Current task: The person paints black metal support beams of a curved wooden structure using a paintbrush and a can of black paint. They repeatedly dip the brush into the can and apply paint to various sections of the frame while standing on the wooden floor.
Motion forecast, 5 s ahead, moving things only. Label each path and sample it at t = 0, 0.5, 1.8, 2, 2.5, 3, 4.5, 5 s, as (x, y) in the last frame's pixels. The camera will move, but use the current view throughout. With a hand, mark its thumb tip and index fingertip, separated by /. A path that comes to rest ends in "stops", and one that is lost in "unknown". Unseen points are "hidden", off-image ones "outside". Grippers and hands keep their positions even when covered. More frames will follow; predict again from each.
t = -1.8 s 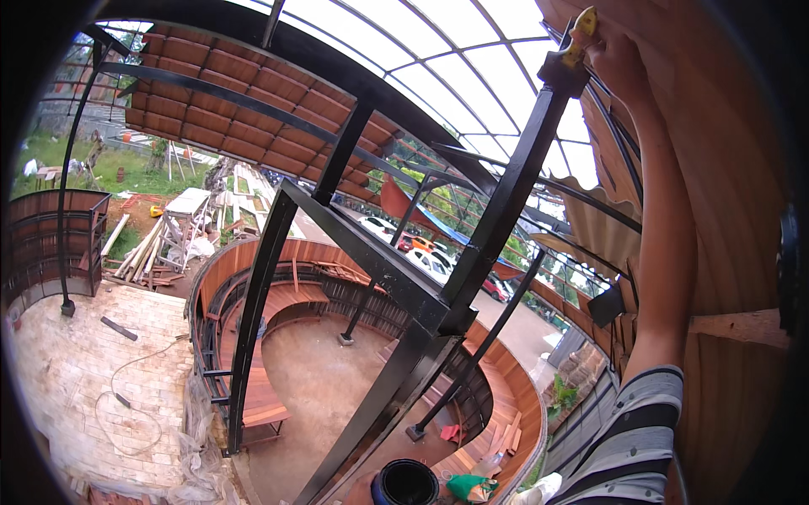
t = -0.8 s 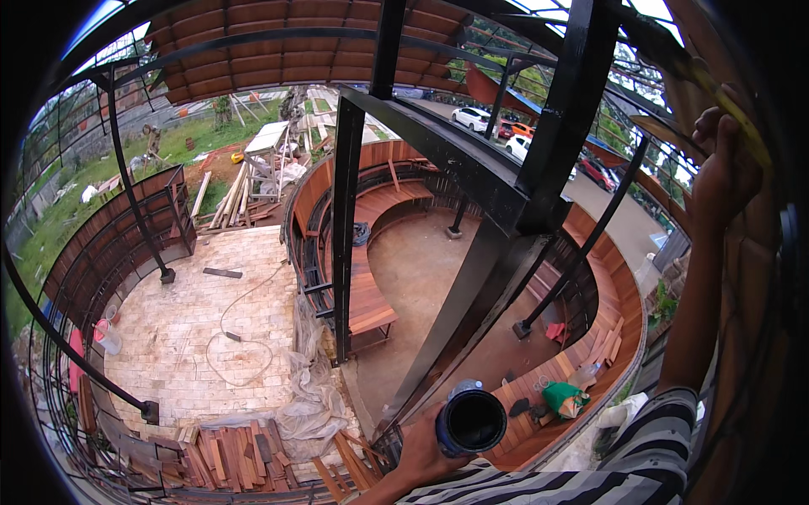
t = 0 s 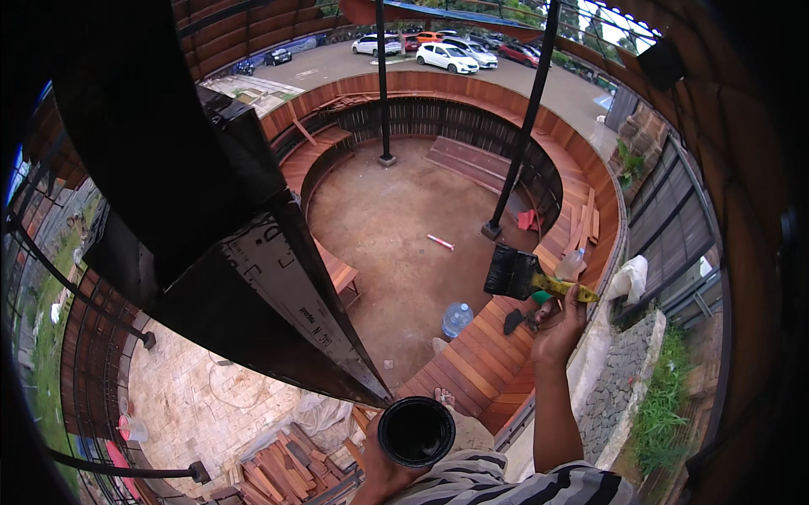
yellow-handled paintbrush: (536, 280) (550, 328) (403, 246) (381, 251) (413, 218) (405, 203) (157, 49) hidden
can of black paint: (416, 433) (385, 342) (386, 294) (381, 286) (402, 248) (396, 262) (341, 264) (341, 263)
left hand: (440, 455)/(400, 408) (412, 361)/(376, 328) (406, 311)/(352, 291) (404, 301)/(348, 286) (424, 259)/(373, 252) (421, 264)/(372, 273) (376, 263)/(318, 284) (376, 256)/(316, 276)
right hand: (580, 286)/(566, 280) (574, 329)/(561, 332) (417, 244)/(415, 235) (395, 252)/(384, 243) (422, 219)/(409, 214) (407, 198)/(400, 196) (155, 55)/(156, 44) unknown

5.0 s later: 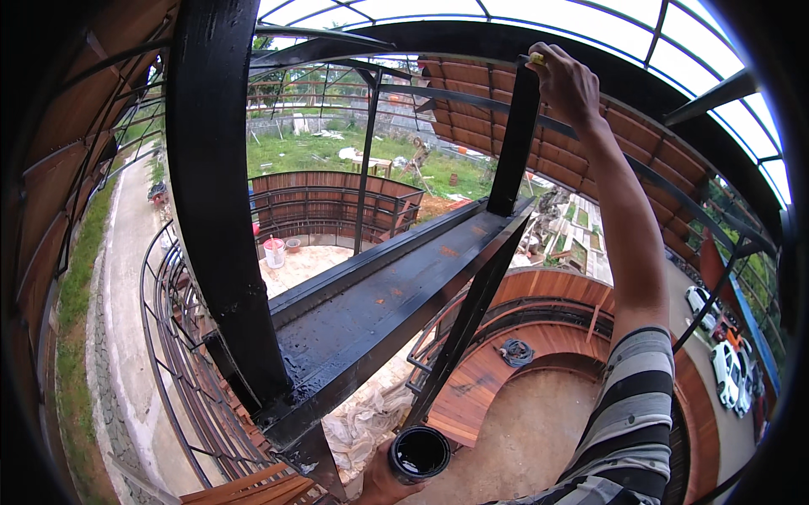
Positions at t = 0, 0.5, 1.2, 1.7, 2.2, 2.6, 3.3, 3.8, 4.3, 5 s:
yellow-handled paintbrush: (533, 59) (527, 91) (568, 104) (568, 102) (522, 134) (552, 382) outside outside outside outside
can of black paint: (418, 456) (415, 461) (399, 462) (396, 465) (410, 471) (417, 472) (402, 484) (416, 473) (429, 472) (454, 453)
left hand: (434, 483)/(399, 437) (428, 488)/(393, 443) (417, 491)/(381, 447) (413, 492)/(377, 447) (416, 498)/(386, 456) (430, 500)/(402, 458) outside/(402, 475) (417, 489)/(412, 473) (428, 485)/(425, 469) (455, 465)/(451, 447)
right hand: (533, 71)/(533, 61) (520, 97)/(521, 90) (577, 107)/(582, 105) (588, 114)/(578, 120) (527, 144)/(520, 130) (605, 193)/(607, 194) outside outside outside outside

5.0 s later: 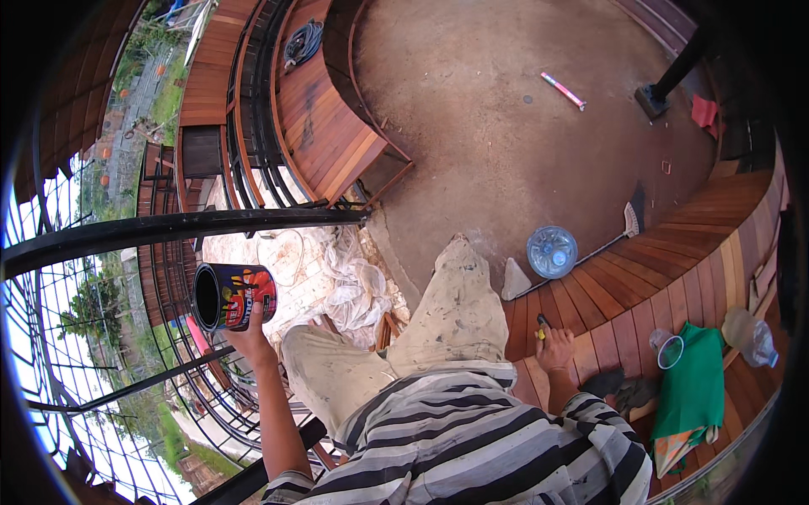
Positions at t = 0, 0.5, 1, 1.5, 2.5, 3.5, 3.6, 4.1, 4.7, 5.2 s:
yellow-handled paintbrush: (541, 330) (515, 176) (480, 77) (449, 18) (226, 44) (124, 117) (124, 119) (121, 124) (104, 151) (104, 191)
can of black paint: (234, 297) (309, 156) (298, 68) (285, 69) (261, 114) (146, 124) (143, 125) (136, 133) (135, 156) (113, 180)
left hand: (260, 301)/(225, 297) (329, 158)/(302, 159) (313, 64)/(295, 72) (297, 61)/(279, 78) (265, 99)/(263, 117) (154, 117)/(138, 136) (151, 118)/(135, 136) (145, 123)/(128, 144) (140, 143)/(132, 165) (116, 171)/(110, 192)
right hand: (539, 335)/(545, 326) (527, 256)/(535, 246) (485, 109)/(498, 107) (444, 16)/(453, 16) (225, 34)/(228, 39) (125, 111)/(122, 118) (126, 114)/(121, 120) (125, 119)/(116, 127) (103, 151)/(103, 157) (97, 200)/(102, 202)

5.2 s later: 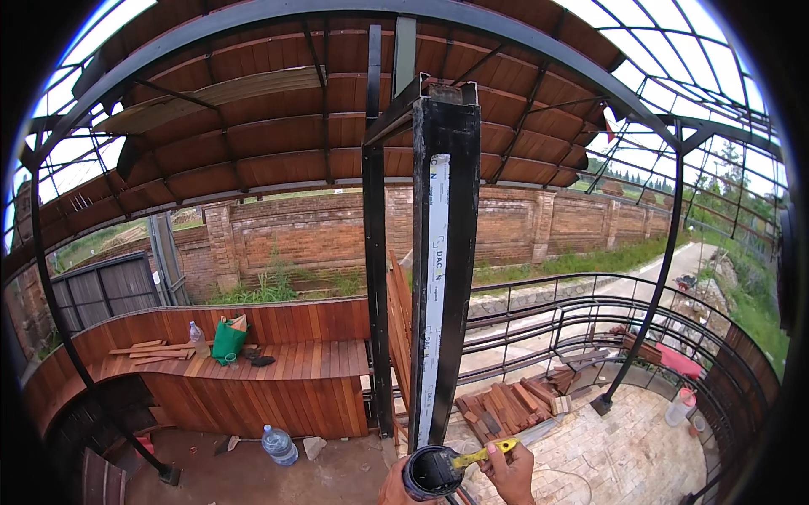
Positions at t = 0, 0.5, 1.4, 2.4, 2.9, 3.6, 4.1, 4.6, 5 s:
yellow-handled paintbrush: (465, 461) (403, 498) (397, 489) (571, 373) (570, 335) (563, 262) (551, 215) (525, 103) (431, 76)
can of black paint: (432, 473) (381, 504) (373, 504) (540, 408) (544, 363) (530, 281) (522, 226) (528, 246) (499, 262)
left hand: (448, 495)/(433, 456) outside/(391, 497) outside/(366, 496) (537, 430)/(528, 383) (546, 388)/(523, 344) (548, 303)/(501, 272) (541, 253)/(492, 214) (548, 270)/(496, 239) (521, 286)/(455, 254)
right hand: (489, 448)/(488, 450) (399, 503)/(409, 492) (399, 502)/(404, 482) (572, 379)/(575, 370) (575, 334)/(575, 338) (585, 241)/(581, 251) (571, 199)/(567, 206) (546, 98)/(539, 101) (452, 63)/(448, 65)

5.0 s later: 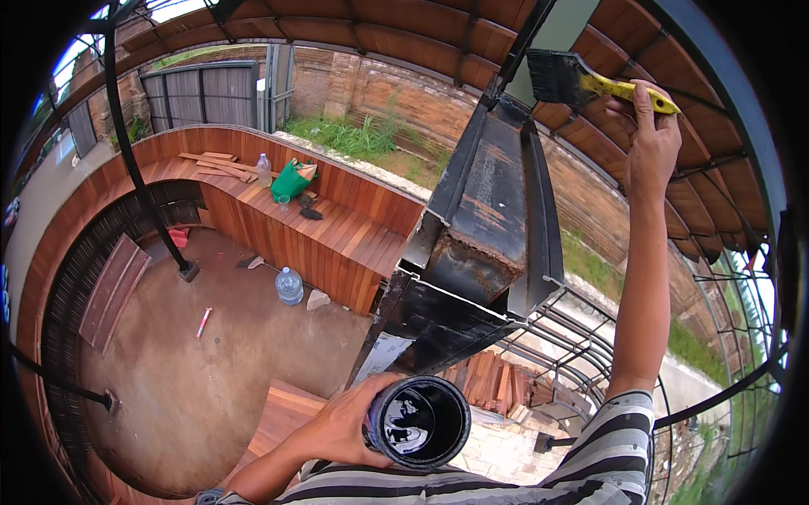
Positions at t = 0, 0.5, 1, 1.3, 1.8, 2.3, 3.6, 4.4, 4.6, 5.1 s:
yellow-handled paintbrush: (594, 83) (571, 79) (574, 71) (566, 77) (556, 88) outside (611, 2) outside outside outside
can of black paint: (417, 423) (269, 334) (278, 314) (279, 314) (289, 310) (294, 301) (300, 308) (305, 317) stops
left hand: (397, 461)/(399, 375) (297, 381)/(260, 324) (308, 350)/(266, 309) (311, 348)/(266, 309) (316, 343)/(276, 305) (321, 334)/(282, 294) (323, 341)/(284, 299) (327, 350)/(287, 306) (330, 352)/(291, 305) (334, 354)/(294, 302)
right hand: (642, 91)/(635, 84) (585, 77)/(592, 65) (575, 72)/(586, 62) (568, 80)/(580, 69) (563, 87)/(575, 78) (629, 6)/outside (620, 14)/(628, 5) outside outside outside

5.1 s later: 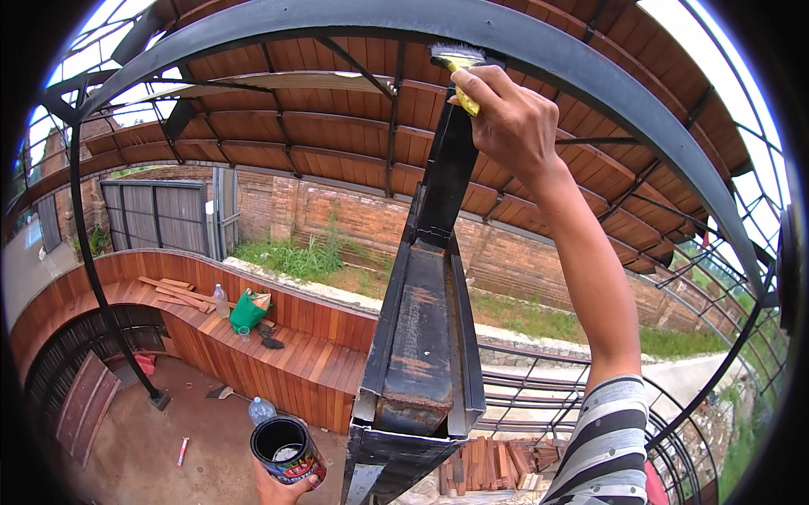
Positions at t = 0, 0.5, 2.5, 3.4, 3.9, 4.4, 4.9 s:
yellow-handled paintbrush: (461, 76) (476, 112) (481, 201) (543, 110) (473, 209) (495, 159) (509, 97)
can of black paint: (287, 452) (293, 469) (302, 469) (292, 477) (292, 477) (300, 481) (291, 486)
left hand: (320, 479)/(272, 439) (327, 490)/(278, 456) (338, 495)/(275, 463) (330, 498)/(272, 471) (334, 497)/(266, 472) (340, 501)/(268, 476) (328, 504)/(270, 483)
right hand: (474, 98)/(458, 80) (483, 119)/(482, 96) (505, 217)/(497, 203) (546, 138)/(551, 120) (498, 195)/(495, 186) (498, 185)/(492, 167) (551, 100)/(537, 100)

